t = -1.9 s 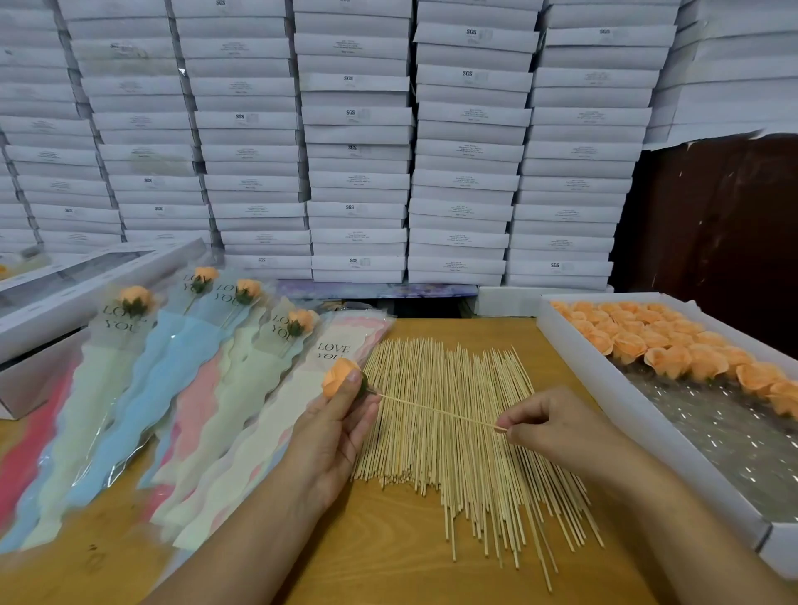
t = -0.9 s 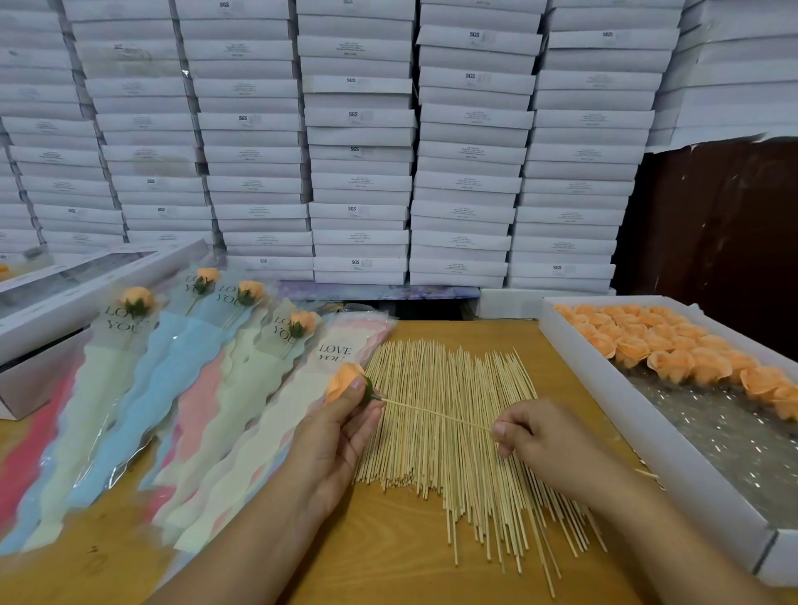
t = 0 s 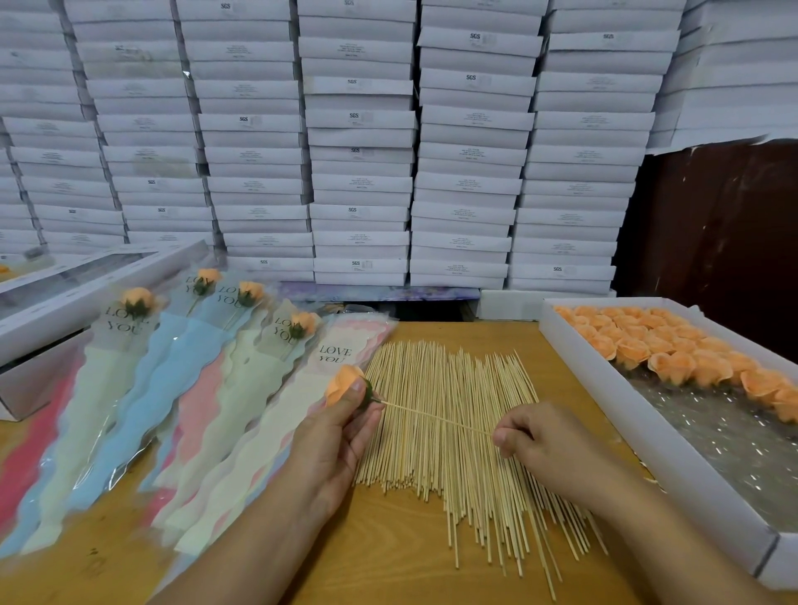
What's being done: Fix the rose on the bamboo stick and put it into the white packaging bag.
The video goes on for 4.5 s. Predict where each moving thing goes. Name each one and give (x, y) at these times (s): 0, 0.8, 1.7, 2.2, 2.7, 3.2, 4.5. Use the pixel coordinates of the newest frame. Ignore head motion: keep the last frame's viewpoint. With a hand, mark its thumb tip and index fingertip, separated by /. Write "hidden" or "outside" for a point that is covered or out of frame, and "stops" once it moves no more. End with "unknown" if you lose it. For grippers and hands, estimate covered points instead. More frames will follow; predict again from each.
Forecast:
orange rose head: (347, 383) (343, 375) (485, 278) (497, 274) (495, 274) (469, 285) (414, 295)
bamboo stick: (489, 433) (477, 489) (505, 422) (510, 421) (509, 419) (502, 427) (484, 446)
white LOVE YOU packaging bag: (277, 428) (277, 428) (312, 384) (305, 391) (305, 394) (315, 408) (443, 518)
left hand: (366, 389)/(370, 388) (357, 377)/(368, 384) (328, 396)/(327, 387) (294, 414)/(301, 423) (298, 417)/(290, 421) (319, 403)/(334, 410) (420, 381)/(435, 415)
right hand: (493, 429)/(500, 459) (482, 504)/(476, 509) (491, 415)/(484, 413) (497, 406)/(492, 404) (497, 406)/(491, 404) (489, 420)/(482, 414) (472, 449)/(461, 444)

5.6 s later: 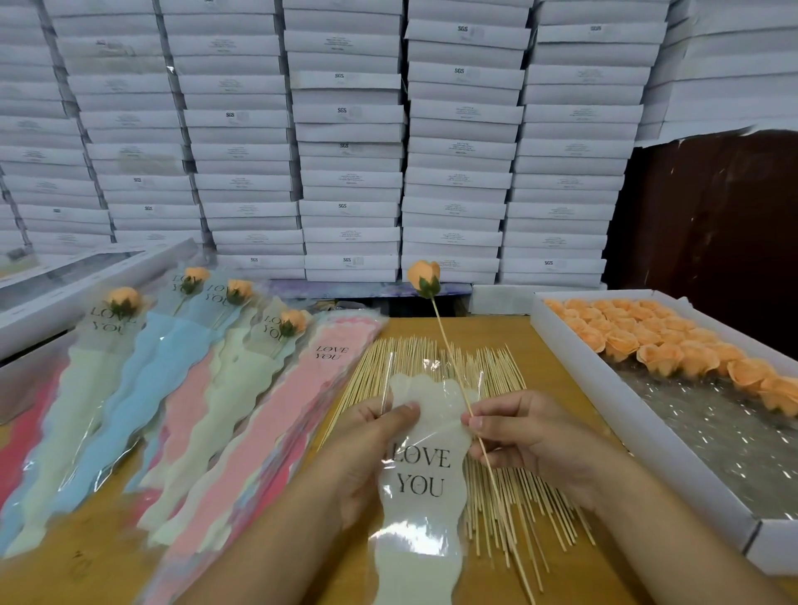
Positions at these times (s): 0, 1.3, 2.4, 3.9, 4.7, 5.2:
orange rose head: (425, 277) (486, 233) (487, 180) (450, 232) (453, 258) (433, 305)
bamboo stick: (476, 430) (490, 394) (468, 326) (443, 378) (441, 416) (433, 455)
white LOVE YOU packaging bag: (420, 543) (413, 551) (414, 549) (436, 552) (435, 552) (428, 548)
left hand: (423, 409)/(426, 414) (450, 450)/(429, 424) (445, 439)/(430, 425) (447, 429)/(449, 426) (448, 425)/(453, 430) (443, 420)/(446, 425)
right hand: (465, 429)/(454, 422) (482, 367)/(477, 363) (463, 314)/(460, 314) (440, 329)/(433, 335) (443, 324)/(437, 330) (423, 366)/(422, 376)

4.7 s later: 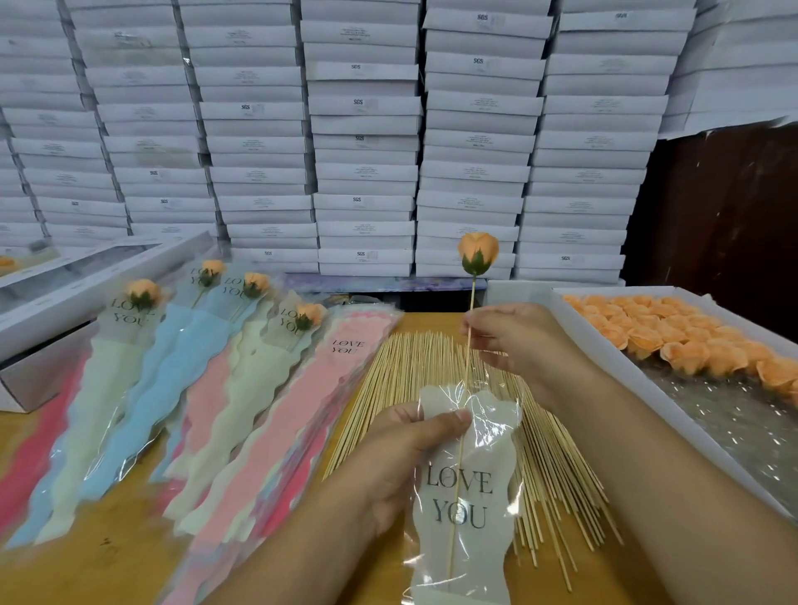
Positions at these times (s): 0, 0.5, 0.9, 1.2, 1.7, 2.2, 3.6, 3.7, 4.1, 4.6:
orange rose head: (478, 252) (456, 299) (470, 306) (461, 323) (453, 331) (465, 341) (453, 407) (452, 408) (440, 436) (423, 422)
bamboo stick: (464, 412) (456, 451) (464, 460) (461, 476) (464, 481) (467, 493) (442, 537) (440, 539) (423, 547) (428, 532)
white LOVE YOU packaging bag: (461, 549) (456, 545) (455, 550) (453, 552) (454, 551) (455, 553) (436, 544) (435, 543) (425, 550) (432, 535)
left hand: (474, 421)/(478, 426) (469, 416)/(472, 421) (477, 428)/(471, 434) (471, 424)/(471, 431) (472, 425)/(473, 432) (475, 429)/(473, 431) (448, 398)/(452, 400) (447, 399)/(450, 398) (452, 403)/(439, 392) (433, 393)/(423, 396)
right hand: (466, 318)/(460, 324) (446, 362)/(444, 371) (457, 336)/(455, 345) (451, 359)/(449, 366) (448, 362)/(445, 375) (467, 315)/(468, 298) (462, 355)/(445, 374) (461, 353)/(441, 368) (451, 364)/(438, 390) (458, 369)/(455, 373)

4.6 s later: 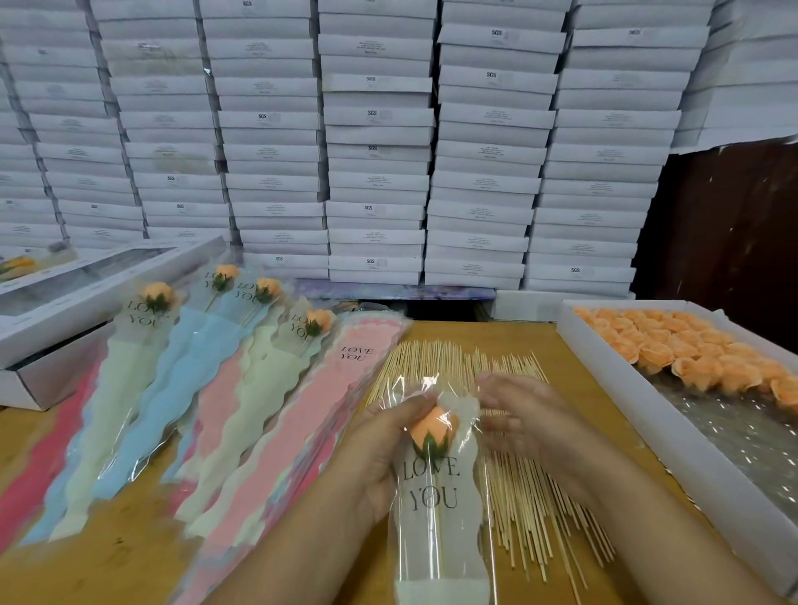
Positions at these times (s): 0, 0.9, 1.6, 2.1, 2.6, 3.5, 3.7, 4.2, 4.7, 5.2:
orange rose head: (433, 432) (496, 354) (466, 320) (508, 301) (464, 275) (423, 198) (380, 185) (280, 282) (295, 296) (293, 298)
bamboo stick: (436, 543) (495, 484) (480, 449) (486, 425) (468, 396) (415, 328) (346, 300) (221, 372) (234, 376) hidden
white LOVE YOU packaging bag: (440, 546) (491, 501) (478, 468) (482, 444) (466, 419) (412, 352) (336, 318) (212, 386) (222, 388) (220, 390)
left hand: (443, 403)/(433, 405) (493, 475)/(500, 469) (481, 440)/(480, 437) (498, 486)/(496, 468) (487, 451)/(484, 439) (424, 400)/(424, 384) (337, 372)/(337, 363) (217, 409)/(197, 379) (208, 401)/(194, 395) (202, 403)/(175, 391)
right hand: (469, 379)/(465, 383) (488, 389)/(485, 390) (473, 405)/(468, 397) (496, 383)/(490, 381) (468, 403)/(463, 404) (516, 363)/(491, 379) (514, 368)/(491, 378) (506, 375)/(489, 380) stops

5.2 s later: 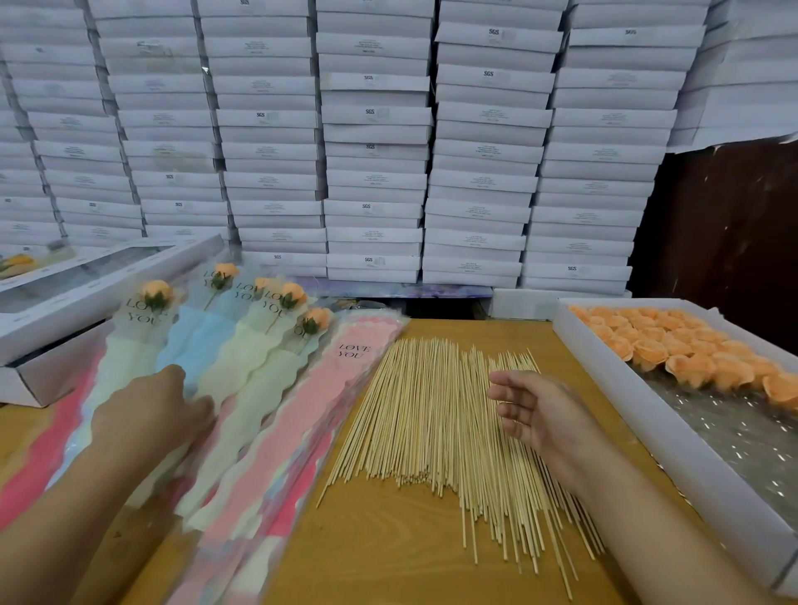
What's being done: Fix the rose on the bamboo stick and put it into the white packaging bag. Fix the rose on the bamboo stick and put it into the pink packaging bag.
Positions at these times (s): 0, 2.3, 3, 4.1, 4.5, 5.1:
orange rose head: hidden hidden hidden (467, 410) (414, 384) (408, 381)

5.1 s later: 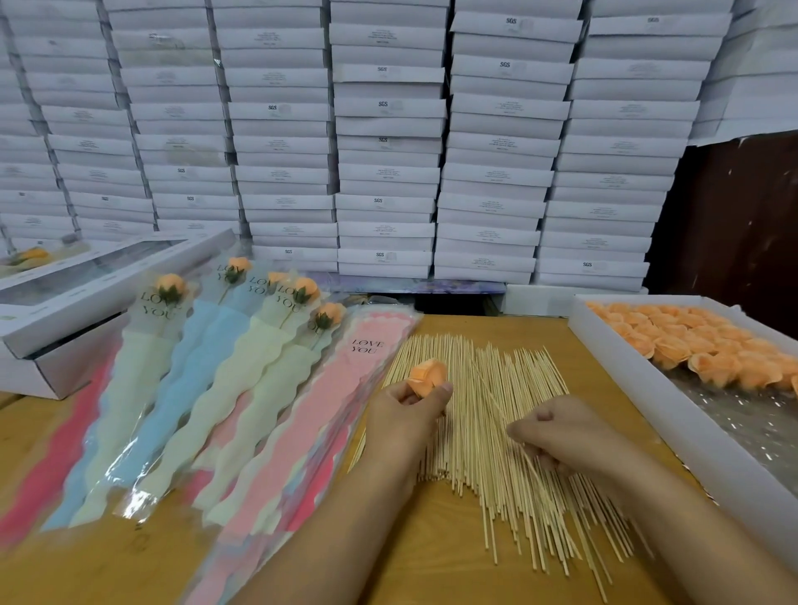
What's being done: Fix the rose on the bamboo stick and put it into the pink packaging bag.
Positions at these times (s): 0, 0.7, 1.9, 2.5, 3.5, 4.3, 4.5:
orange rose head: (426, 377) (409, 360) (371, 345) (371, 346) (369, 349) stops
bamboo stick: (524, 447) (528, 432) (530, 424) (534, 426) (536, 411) (534, 415) (534, 418)
left hand: (447, 378)/(441, 379) (431, 368)/(433, 368) (392, 346)/(396, 350) (393, 346)/(399, 351) (390, 354)/(394, 357) stops
right hand: (505, 429)/(529, 452) (521, 428)/(522, 442) (558, 441)/(551, 440) (561, 443)/(558, 449) (540, 423)/(550, 424) (537, 418)/(548, 437) (540, 414)/(543, 438)

